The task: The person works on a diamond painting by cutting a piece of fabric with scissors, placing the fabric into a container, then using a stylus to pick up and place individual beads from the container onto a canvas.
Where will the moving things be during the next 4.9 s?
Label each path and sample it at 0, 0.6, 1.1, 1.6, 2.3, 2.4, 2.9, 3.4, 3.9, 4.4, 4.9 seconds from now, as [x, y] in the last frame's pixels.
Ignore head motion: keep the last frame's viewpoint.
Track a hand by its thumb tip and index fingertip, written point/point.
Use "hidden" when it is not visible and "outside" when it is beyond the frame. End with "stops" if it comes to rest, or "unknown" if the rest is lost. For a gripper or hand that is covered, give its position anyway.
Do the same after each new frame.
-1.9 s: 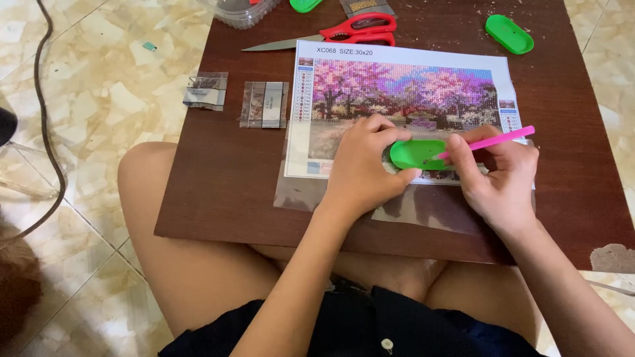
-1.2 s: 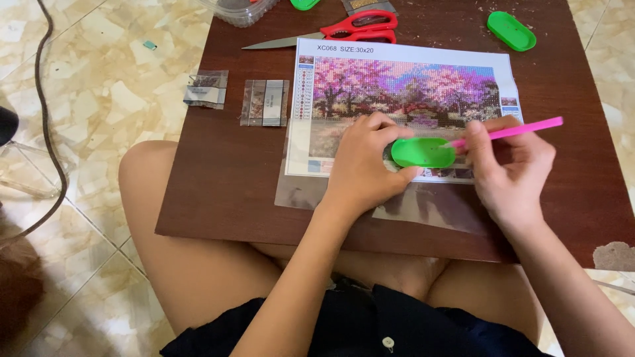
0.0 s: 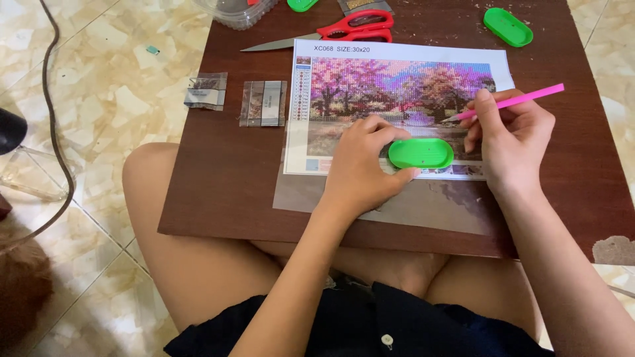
pink stylus pen: [504, 103] [478, 100] [477, 101] [476, 102] [491, 141] [485, 144] [496, 137] [479, 103] [477, 102] [546, 107] [595, 115]
right hand: [482, 89]/[471, 112] [452, 88]/[449, 111] [452, 90]/[452, 112] [449, 94]/[449, 116] [464, 128]/[459, 154] [459, 132]/[456, 156] [468, 124]/[460, 143] [454, 92]/[452, 113] [449, 95]/[448, 113] [528, 87]/[516, 101] [607, 94]/[573, 109]

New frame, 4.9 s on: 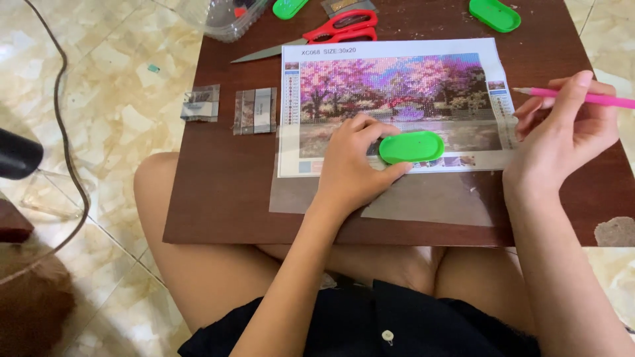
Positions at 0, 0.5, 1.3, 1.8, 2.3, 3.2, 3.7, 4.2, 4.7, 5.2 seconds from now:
pink stylus pen: [577, 97] [522, 128] [460, 150] [459, 150] [460, 151] [461, 161] [455, 155] [427, 140] [414, 135] [396, 134]
green oval bead tray: [411, 147] [411, 139] [361, 111] [273, 114] stops
clear plastic cover film: [397, 181] [397, 181] [403, 158] [404, 159] [402, 159] [402, 152] [402, 146] [398, 141] [398, 138] [400, 136]
left hand: [410, 164]/[399, 134] [413, 157]/[400, 129] [365, 132]/[352, 108] [285, 134]/[256, 119] [343, 159]/[364, 130] [420, 175]/[397, 137] [411, 167]/[388, 128] [379, 158]/[365, 124] [358, 154]/[348, 119] [354, 152]/[347, 118]
right hand: [586, 75]/[556, 93] [497, 106]/[484, 108] [446, 155]/[441, 131] [445, 154]/[439, 130] [445, 154]/[437, 132] [443, 149]/[442, 142] [435, 153]/[439, 134] [404, 150]/[412, 124] [391, 148]/[395, 117] [372, 141]/[379, 120]

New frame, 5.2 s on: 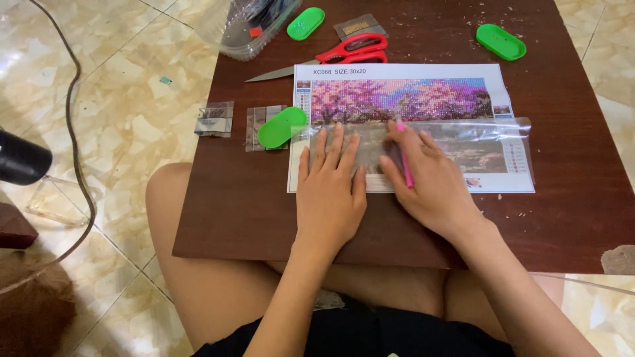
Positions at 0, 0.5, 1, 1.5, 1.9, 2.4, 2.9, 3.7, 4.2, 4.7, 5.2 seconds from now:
pink stylus pen: [405, 154] [447, 144] [440, 149] [433, 153] [455, 59] hidden hidden hidden [476, 65] stops
small packet of dark beads: [214, 120] [214, 120] [214, 120] [214, 120] [214, 121] [246, 79] [351, 80] [365, 90] [294, 78] [284, 91] [280, 82]
red-handled scissors: [324, 60] [324, 60] [324, 60] [324, 60] [324, 60] [324, 60] [324, 60] [324, 60] [324, 60] [320, 59] [375, 23]
clear plastic cover film: [409, 157] [409, 155] [409, 154] [407, 156] [391, 161] stops
left hand: [363, 170]/[356, 137] [362, 170]/[357, 137] [363, 169]/[357, 138] [316, 150]/[310, 138] [227, 123]/[201, 123] [226, 76]/[232, 75] [355, 76]/[342, 74] [332, 78]/[341, 73] [300, 55]/[294, 60] [285, 64]/[292, 69] [279, 63]/[283, 59]
right hand: [381, 160]/[388, 140] [424, 146]/[428, 129] [422, 154]/[423, 124] [407, 164]/[410, 139] [419, 89]/[444, 57] [399, 60]/[396, 53] [377, 55]/[379, 60] [404, 66]/[400, 75] [371, 41]/[364, 37] [357, 61]/[349, 47] [365, 72]/[406, 86]

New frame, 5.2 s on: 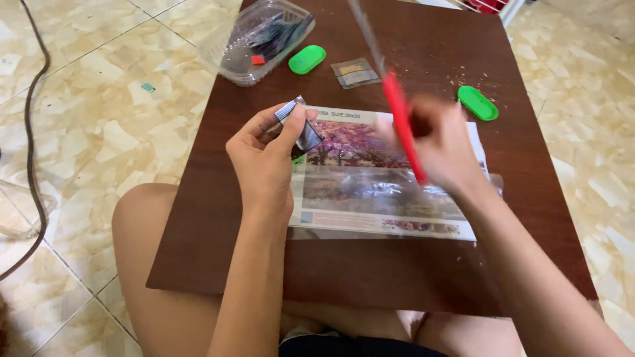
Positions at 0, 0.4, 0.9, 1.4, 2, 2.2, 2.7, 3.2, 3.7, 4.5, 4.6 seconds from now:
small packet of dark beads: [299, 125] [316, 142] [312, 148] [313, 148] [323, 147] [322, 147] [315, 126] [296, 136] [304, 140] stops
red-handled scissors: [390, 84] [382, 167] [370, 167] [371, 166] [366, 164] [389, 146] [356, 118] [349, 143] stops
left hand: [301, 108]/[303, 104] [326, 122]/[323, 114] [323, 130]/[323, 123] [322, 129]/[324, 124] [330, 122]/[326, 131] [324, 120]/[321, 125] [311, 111]/[313, 98] [295, 114]/[292, 108] [303, 121]/[306, 117] [303, 119]/[308, 118] [303, 115]/[306, 111]
right hand: [375, 124]/[410, 141] [386, 213]/[418, 214] [371, 218]/[424, 218] [369, 219]/[423, 223] [360, 214]/[408, 230] [372, 190]/[391, 221] [387, 137]/[391, 120] [362, 200]/[384, 184] [362, 202]/[391, 194] [358, 208]/[402, 204] [351, 205]/[385, 205]

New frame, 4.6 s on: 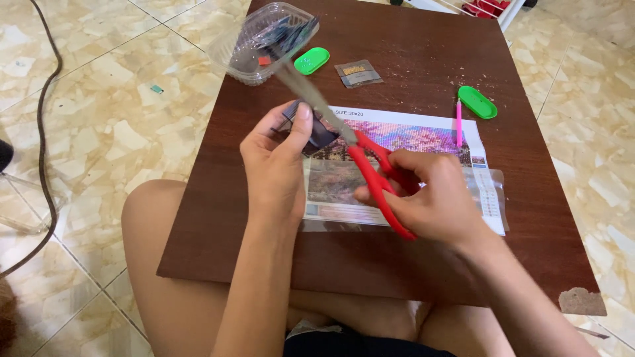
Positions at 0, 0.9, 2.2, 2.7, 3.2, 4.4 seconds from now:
small packet of dark beads: [313, 128] [277, 110] [285, 121] [288, 120] [284, 122] [279, 127]
red-handled scissors: [349, 137] [356, 100] [349, 101] stops
left hand: [307, 107]/[310, 105] [281, 104]/[290, 96] [273, 132]/[272, 127] [278, 134]/[277, 129] [272, 134]/[268, 132] [275, 142]/[269, 139]
right hand: [353, 195]/[386, 194] [359, 89]/[363, 92] [292, 134]/[293, 117] [296, 132]/[296, 117] [289, 134]/[288, 117] [281, 139]/[280, 124]

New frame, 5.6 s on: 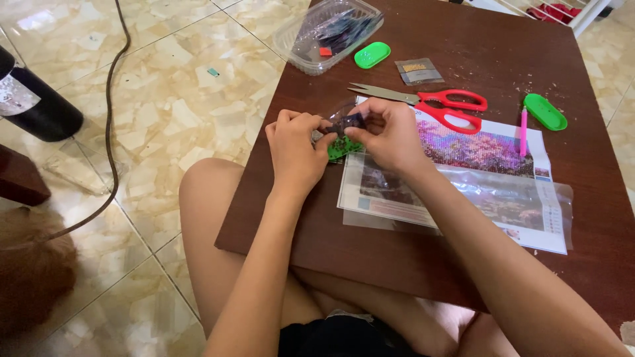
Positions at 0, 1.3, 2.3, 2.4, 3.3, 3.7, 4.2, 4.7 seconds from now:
small packet of dark beads: [343, 119] [343, 120] [342, 121] [343, 119] [365, 101] [380, 86] [406, 71] outside
left hand: [335, 137]/[329, 131] [336, 137]/[330, 129] [331, 137]/[325, 129] [334, 137]/[328, 129] [331, 122]/[330, 124] [370, 80]/[370, 91] [384, 64]/[382, 64] outside
right hand: [346, 131]/[347, 115] [346, 133]/[348, 117] [346, 134]/[347, 120] [347, 131]/[348, 118] [359, 118]/[369, 115] [387, 97]/[383, 102] [418, 89]/[409, 92] [421, 84]/[411, 87]

